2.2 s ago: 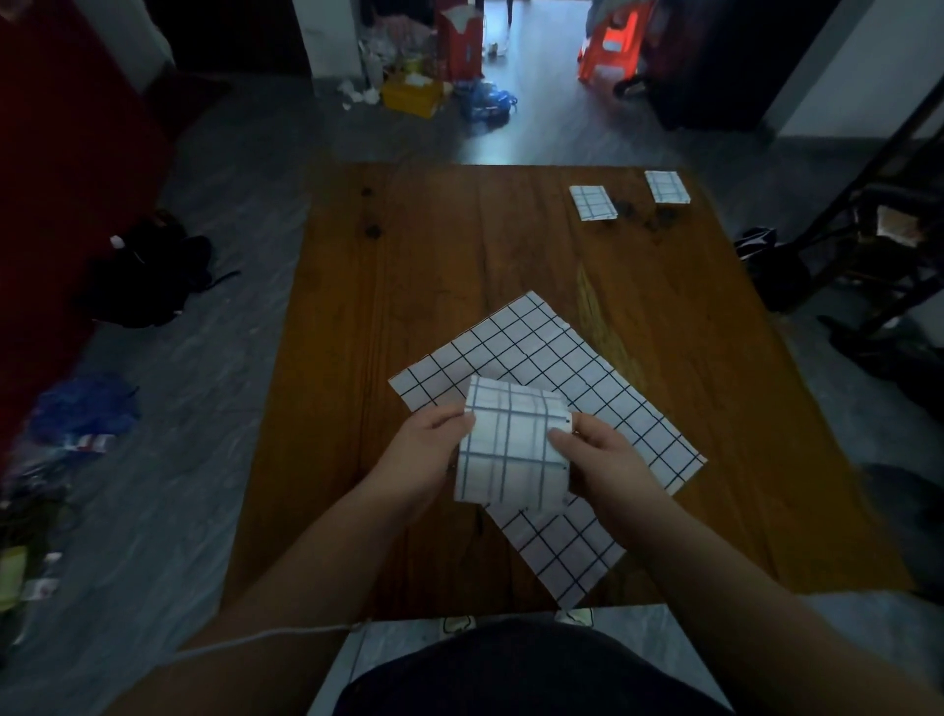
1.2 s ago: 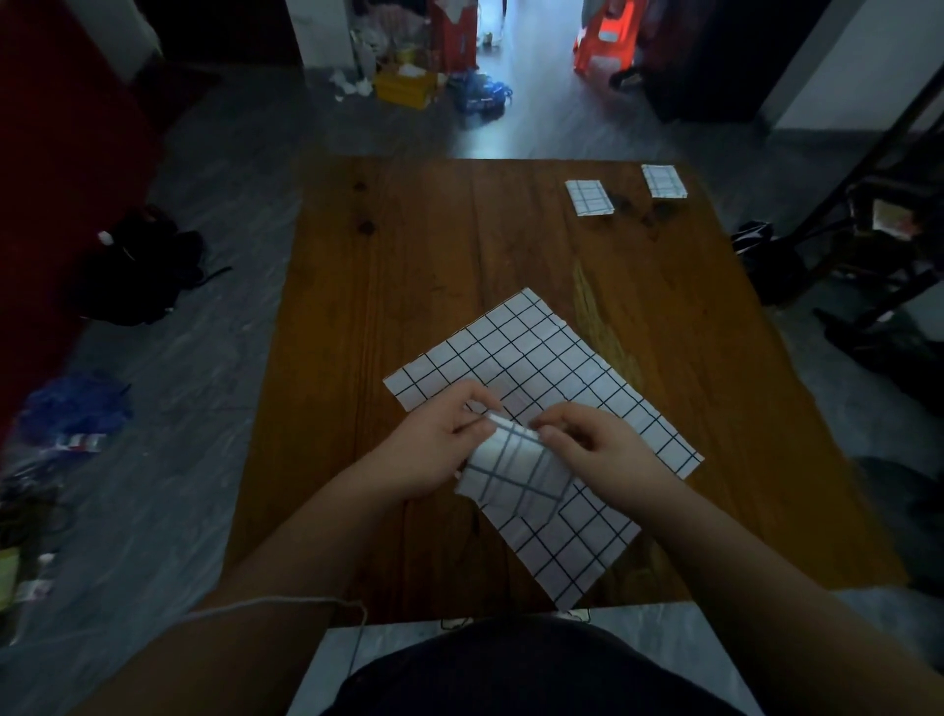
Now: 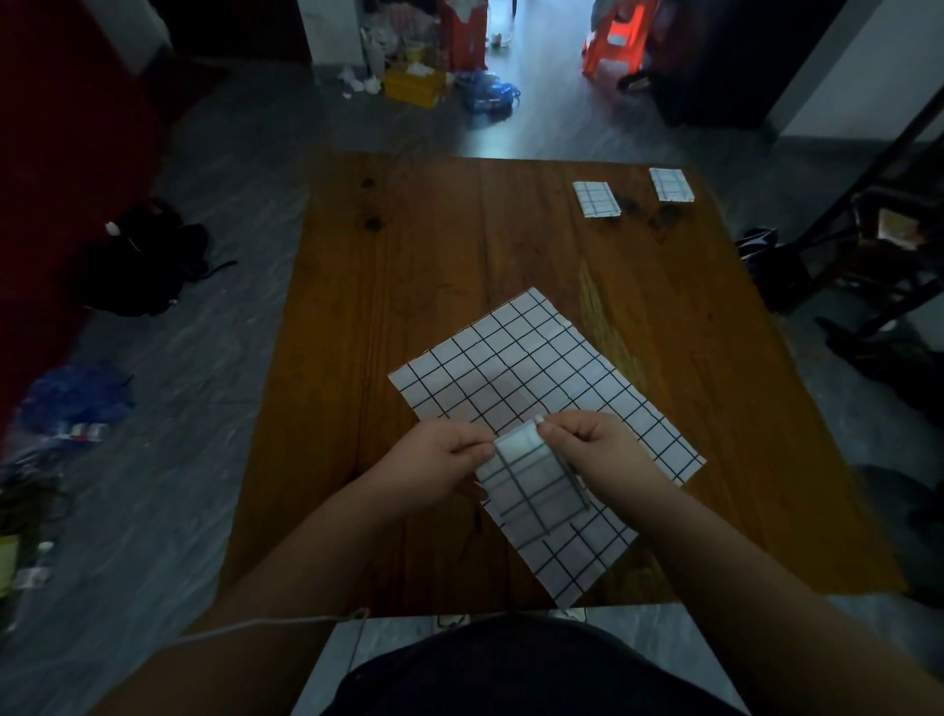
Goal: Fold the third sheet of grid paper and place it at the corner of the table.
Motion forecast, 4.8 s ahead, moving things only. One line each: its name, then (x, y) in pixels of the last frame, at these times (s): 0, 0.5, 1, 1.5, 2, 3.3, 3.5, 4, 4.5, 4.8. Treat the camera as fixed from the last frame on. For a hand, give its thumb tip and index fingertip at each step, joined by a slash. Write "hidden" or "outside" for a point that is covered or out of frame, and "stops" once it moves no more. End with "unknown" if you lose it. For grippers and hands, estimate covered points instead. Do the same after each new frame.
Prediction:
white grid paper sheet: (531, 477) (522, 487) (513, 486) (510, 488) (544, 527) outside outside outside outside outside
left hand: (488, 445)/(504, 455) (514, 427)/(517, 433) (509, 411)/(511, 425) (507, 425)/(513, 436) (497, 453)/(506, 470) outside outside outside outside outside
right hand: (538, 421)/(531, 450) (523, 431)/(514, 449) (521, 430)/(515, 455) (525, 443)/(507, 452) (591, 491)/(582, 521) outside outside outside outside outside

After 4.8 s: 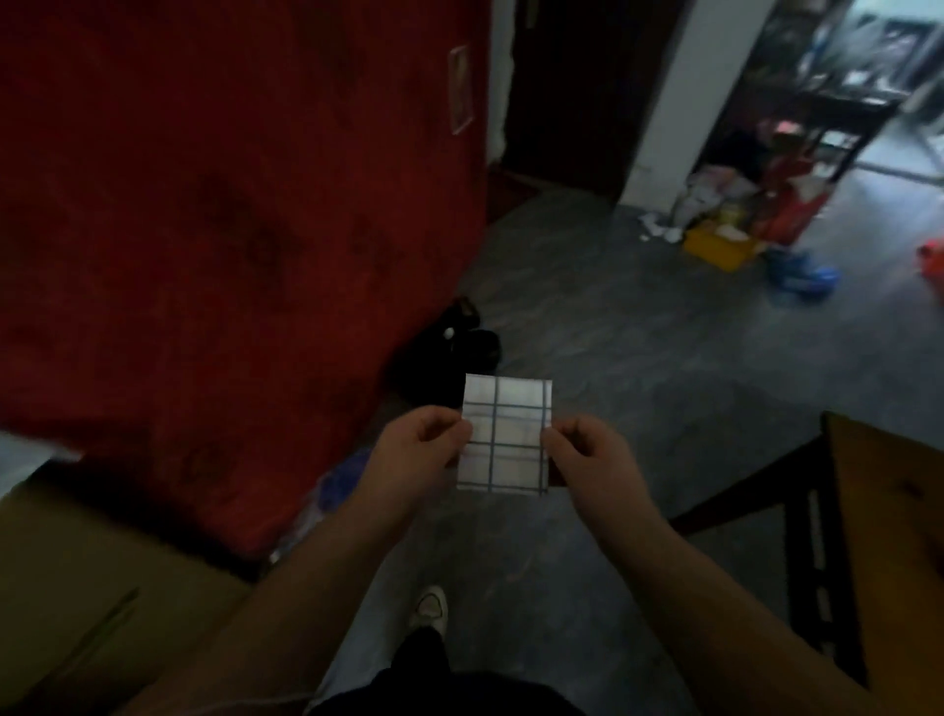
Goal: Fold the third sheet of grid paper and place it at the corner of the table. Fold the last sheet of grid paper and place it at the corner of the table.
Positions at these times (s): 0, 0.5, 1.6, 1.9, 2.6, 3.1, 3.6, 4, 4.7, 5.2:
white grid paper sheet: (504, 434) (650, 295) outside outside outside outside outside stops
left hand: (466, 430)/(473, 432) (627, 275)/(631, 277) outside outside outside outside outside outside outside (768, 254)/(743, 256)
right hand: (545, 432)/(541, 442) (682, 297)/(679, 304) outside outside outside outside outside outside (942, 320)/(914, 325) (748, 229)/(716, 219)

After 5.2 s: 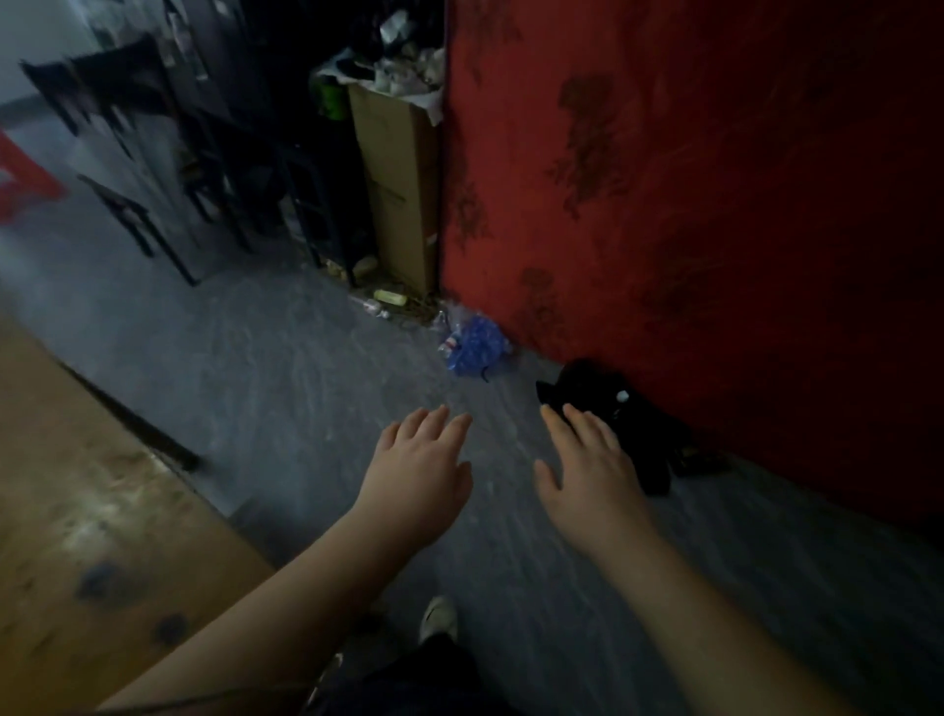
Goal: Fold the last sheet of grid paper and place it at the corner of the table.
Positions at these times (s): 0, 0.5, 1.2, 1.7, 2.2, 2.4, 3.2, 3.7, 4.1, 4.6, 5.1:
left hand: (472, 456)/(467, 403) (420, 265)/(410, 238) (251, 138)/(230, 126) (86, 118)/(58, 112) outside outside outside outside outside outside outside
right hand: (536, 456)/(550, 399) (463, 261)/(469, 229) (284, 122)/(276, 107) (105, 96)/(88, 83) outside outside outside outside outside outside outside

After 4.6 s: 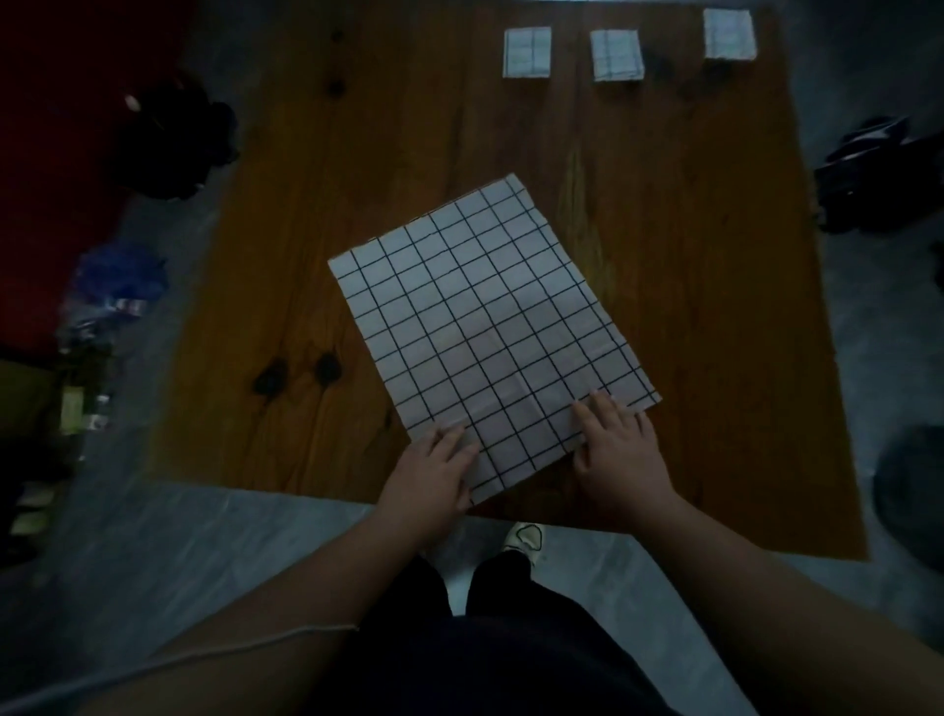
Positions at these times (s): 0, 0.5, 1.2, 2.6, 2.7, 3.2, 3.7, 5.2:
white grid paper sheet: (488, 335) (469, 377) (467, 384) stops
left hand: (467, 486)/(476, 434) (377, 508)/(382, 467) (357, 524)/(385, 493) (387, 335)/(385, 300) (388, 342)/(380, 295) (420, 501)/(427, 451) (422, 502)/(425, 449) (376, 505)/(374, 455)
right hand: (574, 443)/(578, 393) (508, 550)/(511, 495) (558, 545)/(537, 502) (564, 336)/(562, 338) (566, 335)/(576, 312) (492, 502)/(484, 454) (474, 505)/(481, 455) (548, 505)/(567, 457)

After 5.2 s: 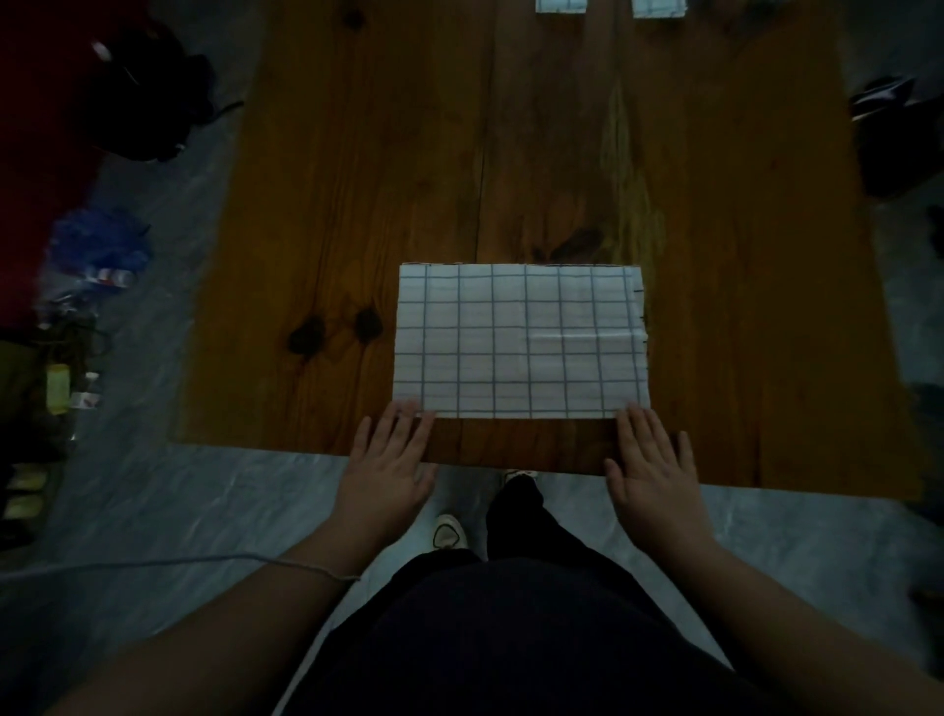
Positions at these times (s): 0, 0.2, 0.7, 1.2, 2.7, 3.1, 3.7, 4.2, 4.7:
white grid paper sheet: (522, 341) (522, 338) (522, 338) (524, 340) (345, 533) (422, 461) (509, 401) stops
left hand: (431, 464)/(422, 414) (432, 460)/(420, 414) (511, 416)/(512, 408) (488, 415)/(498, 393) (315, 424)/(327, 427) (339, 340)/(357, 341) (442, 335)/(447, 338) (503, 385)/(494, 338) (457, 384)/(445, 333)
right hand: (612, 456)/(626, 409) (615, 447)/(626, 407) (584, 415)/(579, 413) (572, 424)/(569, 424) (395, 448)/(398, 476) (509, 389)/(504, 407) (586, 335)/(581, 338) (504, 387)/(507, 337) (567, 377)/(580, 333)

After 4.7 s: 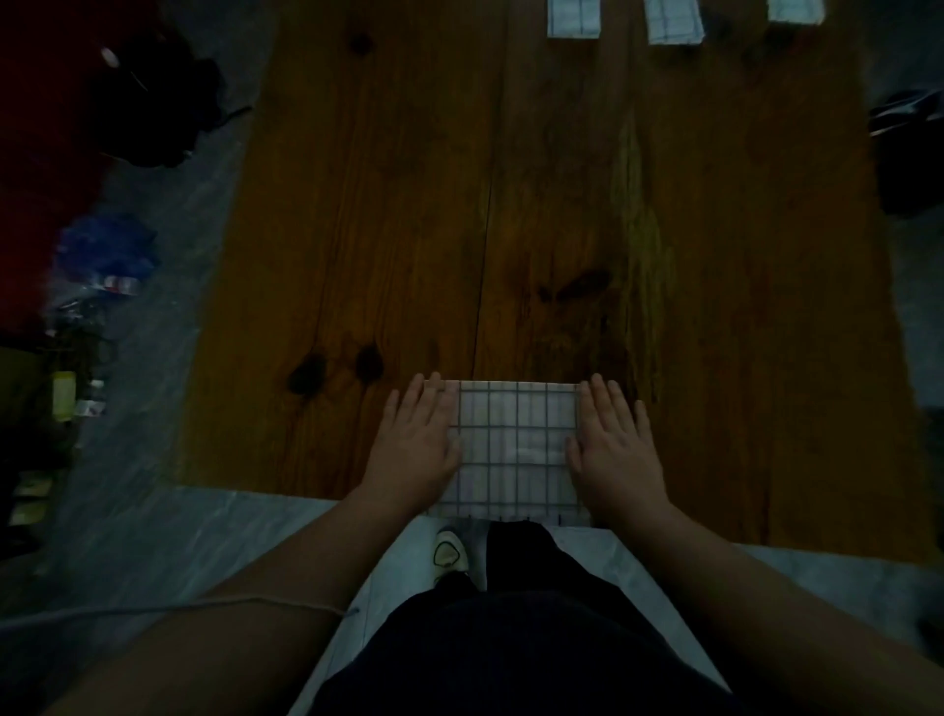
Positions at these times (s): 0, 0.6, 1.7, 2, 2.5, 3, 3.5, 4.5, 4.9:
white grid paper sheet: (512, 450) (508, 451) (490, 451) (486, 458) (466, 487) (494, 476) (493, 462) stops
left hand: (459, 431)/(447, 378) (456, 431)/(456, 383) (451, 425)/(449, 410) (448, 428)/(451, 385) (448, 447)/(455, 441) (443, 410)/(443, 410) (484, 464)/(483, 414) (490, 475)/(487, 419) (460, 471)/(452, 414)
right hand: (571, 428)/(585, 381) (561, 428)/(568, 381) (509, 489)/(534, 436) (495, 484)/(518, 423) (496, 479)/(488, 471) (529, 429)/(523, 424) (496, 468)/(504, 416) (498, 474)/(505, 422) (539, 470)/(551, 420)

